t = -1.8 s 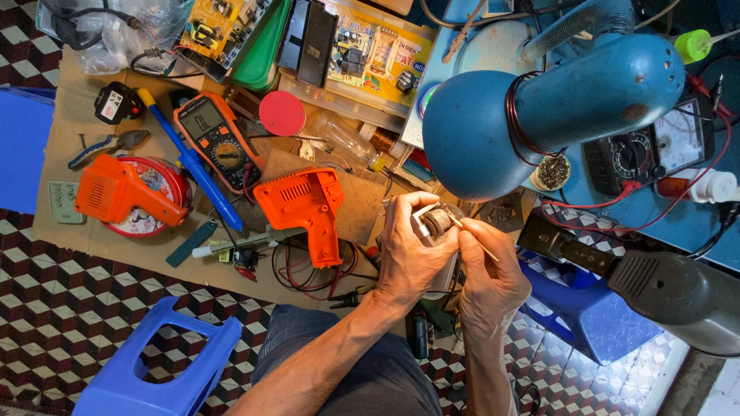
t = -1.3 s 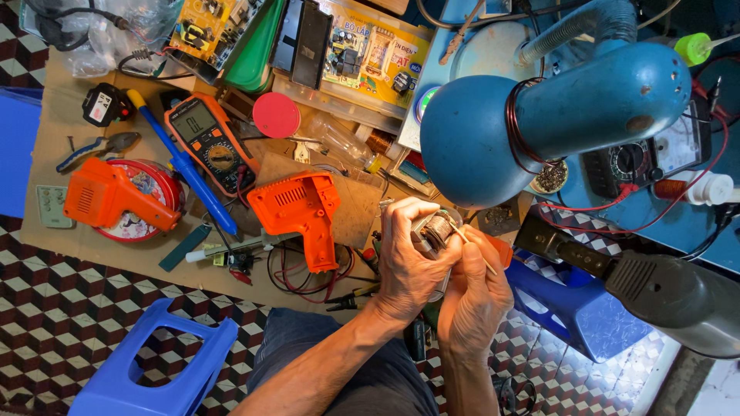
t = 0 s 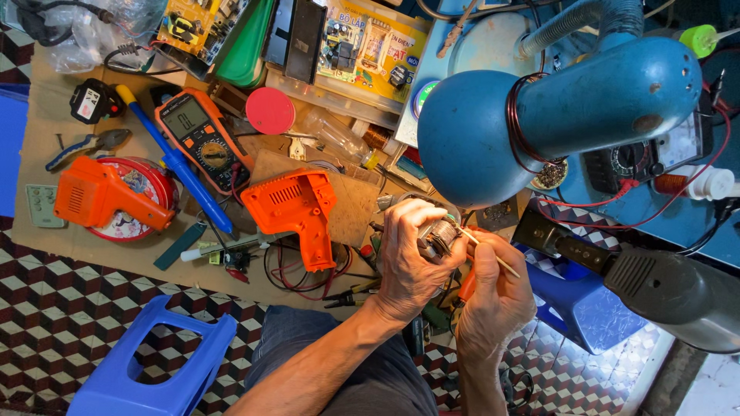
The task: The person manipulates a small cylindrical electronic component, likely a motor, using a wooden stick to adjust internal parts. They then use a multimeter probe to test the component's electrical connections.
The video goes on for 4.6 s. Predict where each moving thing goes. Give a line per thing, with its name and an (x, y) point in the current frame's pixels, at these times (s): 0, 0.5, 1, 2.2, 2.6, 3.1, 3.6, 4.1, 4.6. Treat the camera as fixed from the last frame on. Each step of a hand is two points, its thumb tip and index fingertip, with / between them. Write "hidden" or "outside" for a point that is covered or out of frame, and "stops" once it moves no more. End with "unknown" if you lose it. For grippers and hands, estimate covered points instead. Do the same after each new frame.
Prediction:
small motor-like coil with metal core: (438, 239) (439, 239) (439, 241) (385, 229) (390, 225) (390, 234) (416, 244) (426, 231) (419, 227)
thin wooden stick: (488, 251) (488, 248) (488, 250) (432, 213) stops
left hand: (462, 239)/(438, 211) (465, 238)/(440, 211) (466, 240)/(442, 212) (406, 219)/(383, 185) (412, 219)/(398, 186) (412, 232)/(400, 196) (448, 239)/(438, 224) (463, 235)/(447, 210) (455, 225)/(442, 208)
right hand: (487, 252)/(482, 239) (485, 248)/(480, 237) (486, 247)/(483, 236) (445, 255)/(453, 238) (377, 299)/(374, 289) (339, 291)/(344, 273) (357, 283)/(378, 268) (353, 278)/(369, 256) (345, 268)/(352, 251)

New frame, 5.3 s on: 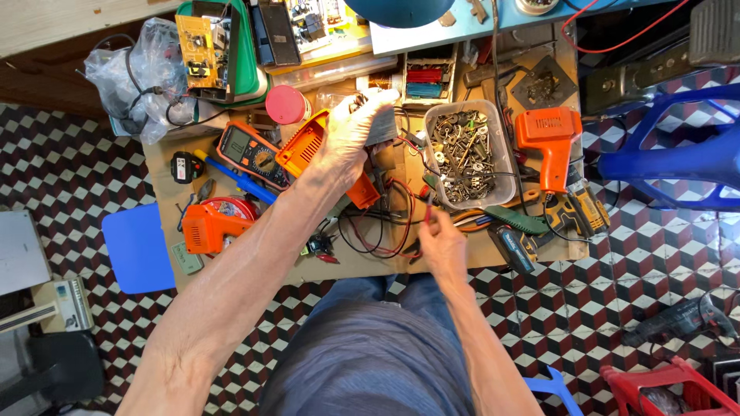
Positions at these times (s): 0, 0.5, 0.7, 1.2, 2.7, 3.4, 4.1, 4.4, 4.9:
small motor-like coil with metal core: (376, 118) (364, 111) (362, 103) (372, 96) (383, 96) (389, 98) (394, 96) stops
red multimeter probe: (429, 213) (430, 182) (427, 142) (453, 105) (404, 16) (410, 28) (410, 39) (415, 45) (425, 59)
left hand: (391, 95)/(384, 95) (377, 92)/(373, 87) (380, 85)/(377, 83) (397, 84)/(382, 80) (395, 71)/(394, 83) (388, 82)/(395, 81) (412, 90)/(391, 77) (411, 90)/(386, 68) (418, 93)/(383, 58)
right hand: (421, 224)/(425, 214) (432, 204)/(432, 184) (430, 169)/(430, 146) (463, 105)/(459, 76) (421, 46)/(418, 43) (417, 60)/(425, 52) (420, 69)/(425, 64) (423, 76)/(428, 70) (437, 88)/(443, 77)

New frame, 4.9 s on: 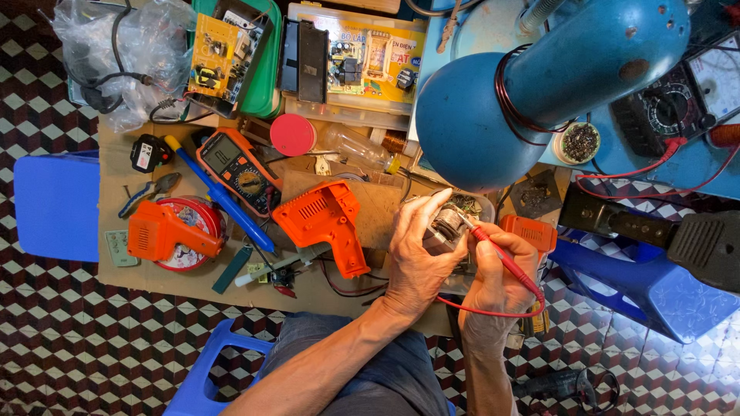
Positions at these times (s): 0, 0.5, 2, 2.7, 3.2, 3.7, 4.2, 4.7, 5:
small motor-like coil with metal core: (447, 226) (454, 234) (453, 233) (447, 229) (418, 222) (424, 226) (438, 245) stops
red multimeter probe: (503, 258) (508, 261) (500, 248) (511, 256) (433, 281) hidden hidden hidden hidden
left hand: (467, 237)/(447, 190) (475, 245)/(454, 191) (472, 245)/(455, 194) (468, 242)/(446, 193) (442, 229)/(426, 192) (441, 240)/(429, 196) (452, 264)/(445, 205) (452, 267)/(445, 207) (457, 267)/(447, 206)
right hand: (489, 248)/(497, 237) (497, 254)/(505, 243) (501, 248)/(501, 239) (540, 262)/(518, 251) (440, 298)/(438, 269) (481, 234)/(478, 221) (461, 235)/(463, 220) (462, 233)/(467, 227) (467, 230)/(470, 226)

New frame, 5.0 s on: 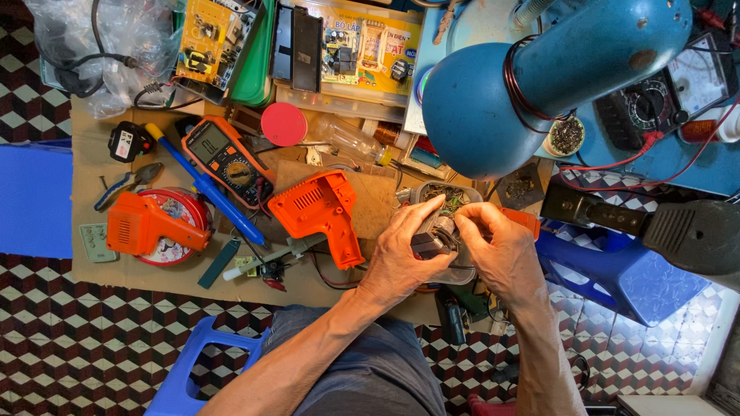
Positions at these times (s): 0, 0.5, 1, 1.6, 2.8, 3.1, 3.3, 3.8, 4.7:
small motor-like coil with metal core: (436, 236) (439, 236) (436, 235) (436, 234) (447, 247) (449, 252) (449, 248) (451, 238) (458, 242)
left hand: (453, 255)/(442, 195) (457, 258)/(440, 194) (460, 260)/(438, 194) (458, 257)/(435, 195) (478, 277)/(441, 209) (479, 284)/(444, 215) (476, 283)/(446, 209) (468, 267)/(459, 220) (472, 274)/(445, 210)
right hand: (461, 219)/(463, 215) (470, 214)/(467, 212) (460, 219)/(465, 214) (463, 218)/(465, 216) (437, 275)/(448, 233) (442, 281)/(449, 239) (444, 273)/(465, 232) (439, 254)/(467, 218) (444, 265)/(458, 222)

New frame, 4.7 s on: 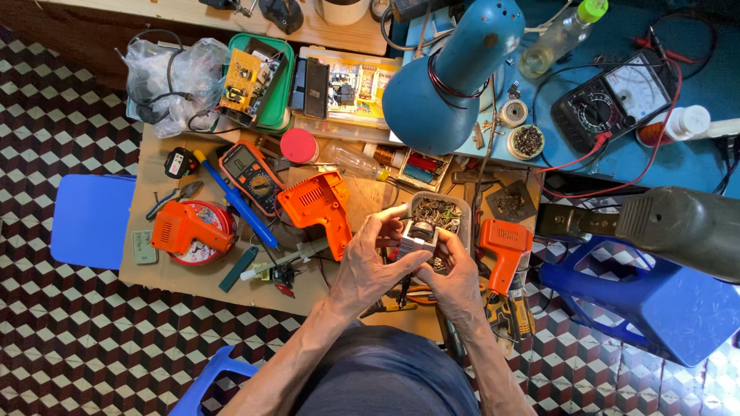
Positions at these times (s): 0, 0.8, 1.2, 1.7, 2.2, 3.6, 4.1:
small motor-like coil with metal core: (419, 239) (420, 244) (417, 245) (417, 246) (415, 248) (402, 244) (398, 242)
left hand: (425, 258)/(403, 208) (403, 247)/(407, 223) (402, 249)/(404, 224) (402, 249)/(406, 225) (402, 250)/(405, 227) (399, 259)/(397, 233) (394, 254)/(398, 233)
right hand: (411, 263)/(424, 231) (410, 268)/(421, 235) (408, 269)/(419, 236) (408, 269)/(420, 235) (405, 269)/(417, 237) (395, 267)/(420, 228) (389, 270)/(420, 229)

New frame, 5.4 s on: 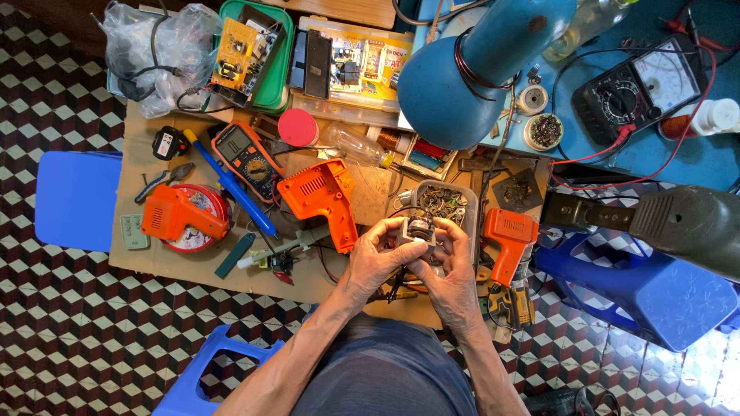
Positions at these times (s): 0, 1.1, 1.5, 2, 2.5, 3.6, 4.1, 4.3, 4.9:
small motor-like coil with metal core: (417, 232) (413, 224) (412, 223) stops
left hand: (417, 248)/(413, 222) (409, 241)/(412, 213) (408, 240)/(410, 212) (402, 230)/(407, 210) (397, 220)/(411, 212) (405, 229)/(414, 210) (405, 233)/(411, 211) stops
right hand: (407, 261)/(434, 221) (402, 256)/(431, 215) (402, 254)/(431, 212) (397, 247)/(427, 209) (395, 240)/(426, 203) (401, 246)/(427, 206) stops

